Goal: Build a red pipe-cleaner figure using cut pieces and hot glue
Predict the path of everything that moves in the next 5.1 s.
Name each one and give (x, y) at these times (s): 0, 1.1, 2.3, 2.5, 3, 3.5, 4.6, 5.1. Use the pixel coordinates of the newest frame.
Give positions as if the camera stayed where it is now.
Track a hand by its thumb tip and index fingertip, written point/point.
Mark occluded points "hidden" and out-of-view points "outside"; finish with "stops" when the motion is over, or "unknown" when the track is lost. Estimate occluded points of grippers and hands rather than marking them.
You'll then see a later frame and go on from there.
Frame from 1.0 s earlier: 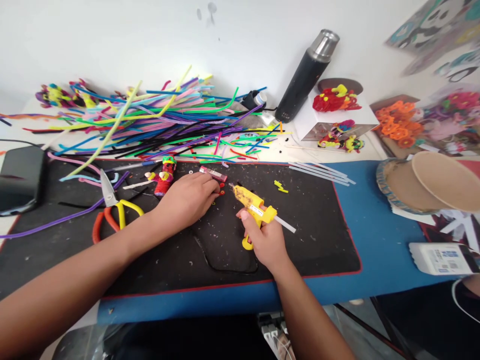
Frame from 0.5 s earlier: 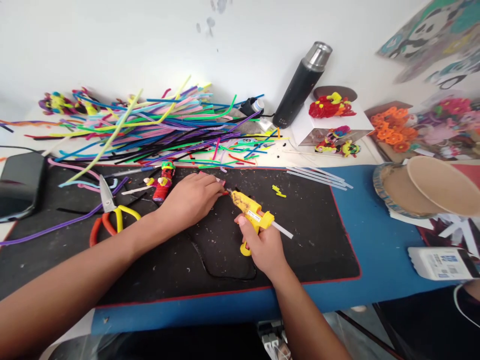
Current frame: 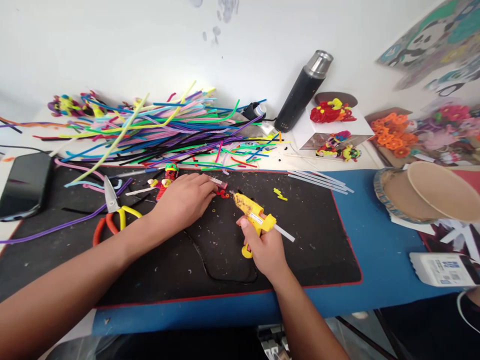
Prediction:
small red pipe-cleaner piece: (222, 193) (215, 193) (217, 200) (214, 200) (217, 200) stops
left hand: (214, 193)/(215, 193) (215, 192)/(215, 191) (215, 199)/(214, 201) (207, 196)/(207, 200) (215, 199)/(215, 199) (214, 202)/(215, 205) (216, 203)/(215, 204) (220, 205)/(215, 204)

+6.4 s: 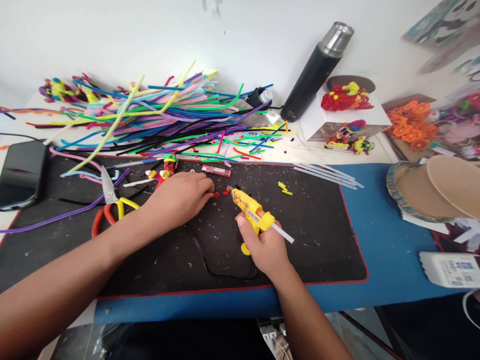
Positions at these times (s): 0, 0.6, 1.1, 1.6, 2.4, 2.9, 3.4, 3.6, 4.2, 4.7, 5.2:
left hand: (212, 193)/(209, 197) (227, 195)/(224, 190) (225, 189)/(229, 189) (204, 194)/(206, 191) (211, 194)/(211, 194) (213, 195)/(210, 198) (214, 196)/(216, 197) (217, 196)/(216, 196) (211, 191)/(206, 196) (213, 194)/(205, 200) (209, 196)/(218, 199)

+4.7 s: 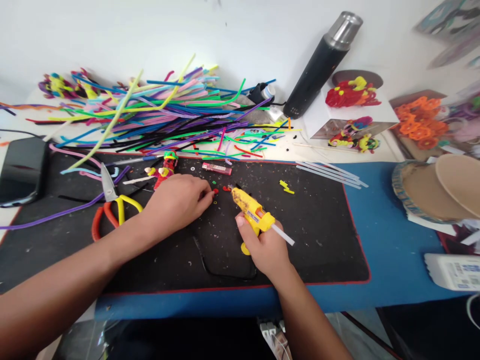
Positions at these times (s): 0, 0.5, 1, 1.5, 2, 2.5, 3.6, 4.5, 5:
small red pipe-cleaner piece: (216, 192) (216, 200) (218, 198) (220, 202) (223, 202) (219, 191) hidden (215, 192) (216, 191)
left hand: (213, 192)/(205, 198) (209, 194)/(218, 197) (212, 193)/(217, 195) (213, 194)/(220, 198) (219, 198)/(218, 201) (215, 192)/(212, 195) (202, 203)/(219, 194) (201, 204)/(213, 194) (214, 202)/(212, 201)

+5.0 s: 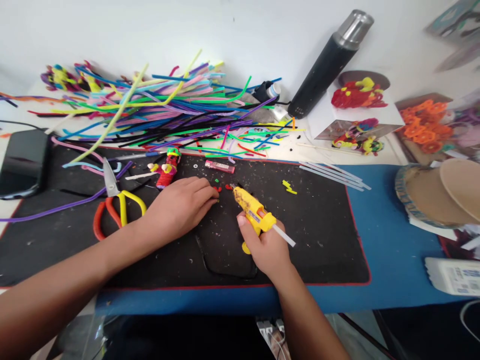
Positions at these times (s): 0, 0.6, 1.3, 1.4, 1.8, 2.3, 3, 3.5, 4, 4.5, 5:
yellow hot glue gun: (253, 210) (254, 210) (244, 208) stops
left hand: (217, 200)/(215, 199) (215, 199)/(214, 202) (206, 184)/(206, 187) (205, 181)/(205, 184) (202, 178)/(203, 181) (200, 179)/(203, 182) (201, 179)/(203, 183) (205, 182)/(207, 183) (206, 183)/(208, 184) (203, 184)/(206, 185) (205, 184)/(210, 186)
right hand: (241, 218)/(239, 219) (242, 219)/(238, 220) (232, 216)/(235, 231) stops

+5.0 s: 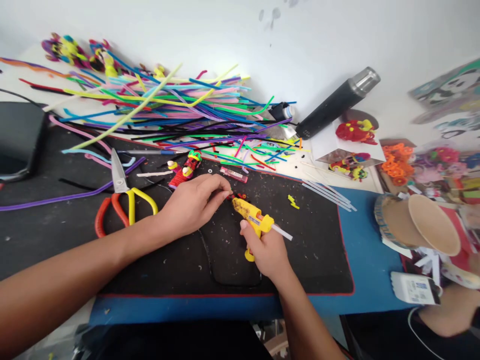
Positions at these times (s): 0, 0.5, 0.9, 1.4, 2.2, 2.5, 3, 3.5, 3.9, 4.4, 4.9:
right hand: (243, 222)/(243, 237) (241, 228)/(241, 241) (240, 228)/(239, 240) (240, 230)/(241, 244) (241, 231)/(242, 245) (243, 230)/(249, 248) stops

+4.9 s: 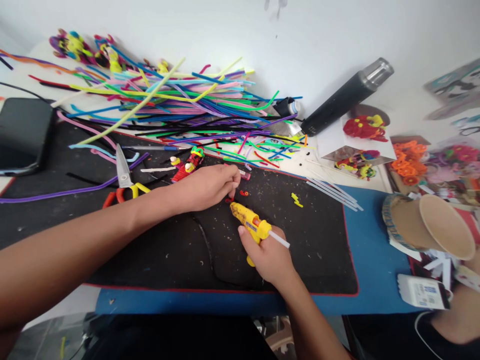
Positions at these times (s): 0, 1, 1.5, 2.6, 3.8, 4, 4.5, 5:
left hand: (231, 186)/(233, 189) (232, 185)/(233, 190) (232, 185)/(233, 189) (234, 185)/(233, 190) (222, 189)/(222, 192) (217, 200)/(218, 203) (233, 188)/(233, 195) (235, 188)/(236, 195)

